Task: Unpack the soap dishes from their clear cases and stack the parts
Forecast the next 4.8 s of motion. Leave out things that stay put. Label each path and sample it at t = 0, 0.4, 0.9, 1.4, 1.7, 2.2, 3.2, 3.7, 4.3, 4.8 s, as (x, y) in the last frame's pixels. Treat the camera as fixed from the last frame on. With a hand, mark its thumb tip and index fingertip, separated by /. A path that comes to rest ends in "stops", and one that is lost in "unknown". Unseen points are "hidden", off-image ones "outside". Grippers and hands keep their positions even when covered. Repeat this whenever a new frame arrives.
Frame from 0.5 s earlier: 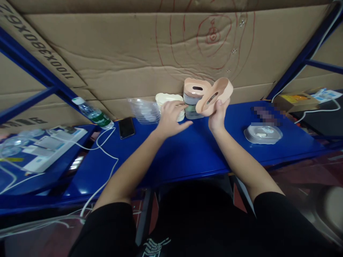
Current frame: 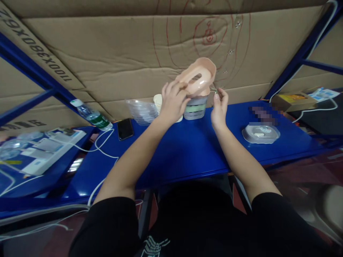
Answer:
pink soap dish base: (196, 78) (195, 83) (197, 85) stops
gray soap dish base: (260, 136) (260, 136) (260, 136) (260, 136) (260, 136) (260, 136) (253, 112) (187, 122) (189, 122) (186, 127)
clear plastic soap dish lid: (262, 131) (262, 131) (262, 131) (262, 131) (262, 131) (262, 131) (253, 108) (185, 120) (182, 121) (171, 123)
left hand: (194, 101)/(192, 95) (190, 94)/(189, 88) (195, 97)/(190, 75) (196, 97)/(189, 78) (196, 97)/(188, 78) (260, 135)/(259, 118) (237, 126)/(246, 99) (188, 136)/(179, 114) (184, 131)/(180, 116) (177, 129)/(164, 102)
right hand: (217, 96)/(216, 84) (200, 107)/(209, 94) (196, 110)/(207, 91) (195, 111)/(206, 89) (196, 111)/(209, 90) (209, 102)/(214, 91) unknown

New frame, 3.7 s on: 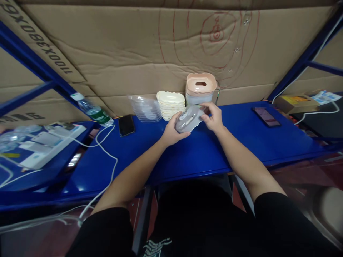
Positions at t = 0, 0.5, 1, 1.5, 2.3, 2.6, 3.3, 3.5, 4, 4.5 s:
gray soap dish base: (190, 120) (192, 120) (188, 126) (187, 127) (188, 120) (186, 121) (176, 119) (158, 111) (141, 108) (148, 108)
clear plastic soap dish lid: (188, 118) (184, 119) (173, 121) (137, 91) (142, 97) stops
cream soap dish insert: hidden hidden hidden hidden hidden hidden (185, 121) (185, 111) (168, 88) (167, 94)
left hand: (190, 134)/(182, 112) (186, 130)/(182, 114) (180, 127)/(167, 99) (145, 91)/(123, 79) (182, 134)/(177, 114) (187, 139)/(182, 114) (181, 135)/(176, 113) (168, 124)/(161, 110) (153, 113)/(138, 105) (161, 117)/(145, 104)
right hand: (201, 116)/(197, 103) (188, 126)/(190, 101) (187, 129)/(186, 104) (184, 131)/(184, 106) (183, 125)/(191, 100) unknown

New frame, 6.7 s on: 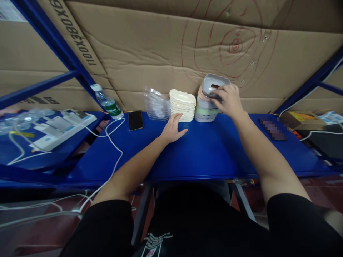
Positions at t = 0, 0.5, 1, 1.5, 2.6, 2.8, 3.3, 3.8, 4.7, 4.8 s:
cream soap dish insert: (183, 96) (183, 96) (183, 96) (183, 96) (183, 96) (183, 96) (183, 96) (183, 96) (186, 101) (189, 114)
left hand: (186, 130)/(182, 114) (185, 131)/(185, 121) (183, 134)/(183, 128) (184, 134)/(183, 128) (183, 134)/(183, 128) (183, 134)/(183, 128) (183, 134)/(183, 128) (184, 114)/(185, 107) (175, 106)/(172, 102) (177, 115)/(175, 110)
right hand: (212, 99)/(210, 94) (212, 114)/(212, 116) (215, 123)/(215, 124) (212, 125)/(212, 124) (212, 125)/(212, 123) (212, 125)/(212, 123) (212, 125)/(212, 123) (212, 125)/(211, 123) (207, 120)/(206, 119) (205, 123)/(204, 114)

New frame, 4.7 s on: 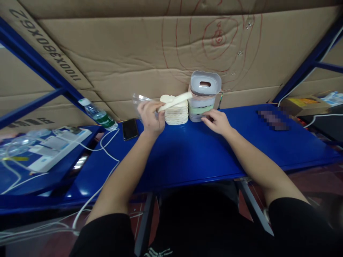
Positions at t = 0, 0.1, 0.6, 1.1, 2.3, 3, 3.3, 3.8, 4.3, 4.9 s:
gray soap dish base: (206, 84) (206, 84) (206, 84) (206, 84) (192, 113) (191, 134) (192, 138) stops
cream soap dish insert: (175, 102) (180, 116) (193, 145) (194, 143) (191, 142) (194, 148) (194, 148) hidden hidden hidden
left hand: (164, 110)/(161, 106) (167, 118)/(166, 113) (191, 144)/(189, 135) (193, 153)/(191, 134) (193, 147)/(181, 114) (187, 148)/(186, 123) (188, 152)/(187, 126) (188, 155)/(187, 128) (190, 155)/(188, 128) (188, 154)/(187, 131)
right hand: (201, 119)/(200, 117) (198, 123)/(197, 113) (196, 136)/(194, 136) (206, 102)/(204, 100) (198, 126)/(195, 124) (197, 142)/(190, 121) (198, 149)/(189, 124) (199, 152)/(189, 132) (201, 152)/(190, 131) (197, 153)/(190, 131)

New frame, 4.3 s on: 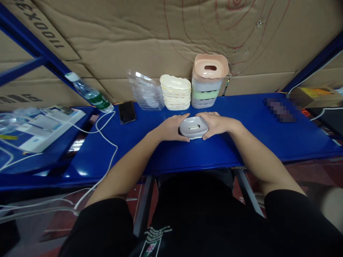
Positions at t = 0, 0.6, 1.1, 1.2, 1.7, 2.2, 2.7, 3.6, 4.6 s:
clear plastic soap dish lid: (144, 80) (144, 80) (144, 80) (144, 80) (144, 80) (147, 82) (149, 55) (189, 119) (191, 123)
left hand: (190, 143)/(190, 115) (189, 141)/(189, 118) (189, 141)/(189, 117) (188, 141)/(188, 117) (168, 94)/(157, 71) (157, 80)/(147, 75) (161, 76)/(148, 69) (184, 104)/(181, 108) (187, 134)/(189, 116)
right hand: (202, 141)/(192, 118) (198, 141)/(191, 119) (195, 138)/(190, 117) (195, 138)/(190, 117) (192, 132)/(190, 113) (190, 128)/(191, 114) (191, 126)/(192, 111) (193, 126)/(184, 111) (197, 131)/(196, 119)

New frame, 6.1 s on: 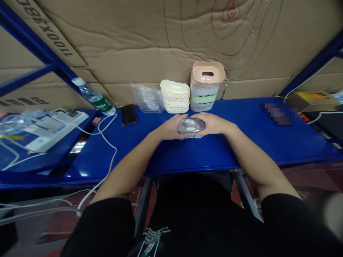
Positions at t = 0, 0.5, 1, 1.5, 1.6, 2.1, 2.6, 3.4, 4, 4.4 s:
gray soap dish base: (191, 128) (190, 128) (191, 127) (191, 127) (194, 126) (238, 110) (253, 103) (259, 105) (254, 103) (254, 103)
clear plastic soap dish lid: (191, 126) (190, 125) (191, 125) (191, 124) (194, 123) (238, 108) (253, 100) (259, 102) (255, 100) (255, 100)
left hand: (186, 139)/(189, 118) (189, 138)/(191, 118) (189, 138)/(191, 117) (188, 138)/(190, 116) (189, 138)/(189, 115) (189, 138)/(191, 120) (189, 139)/(191, 122) (155, 102)/(144, 89) (170, 94)/(169, 88) (167, 91)/(167, 89)
right hand: (195, 137)/(188, 120) (192, 134)/(185, 126) (195, 136)/(187, 123) (195, 135)/(187, 123) (198, 133)/(190, 122) (236, 113)/(239, 105) (251, 103)/(256, 99) (235, 95)/(240, 87) (209, 103)/(210, 93) (210, 103)/(211, 93)

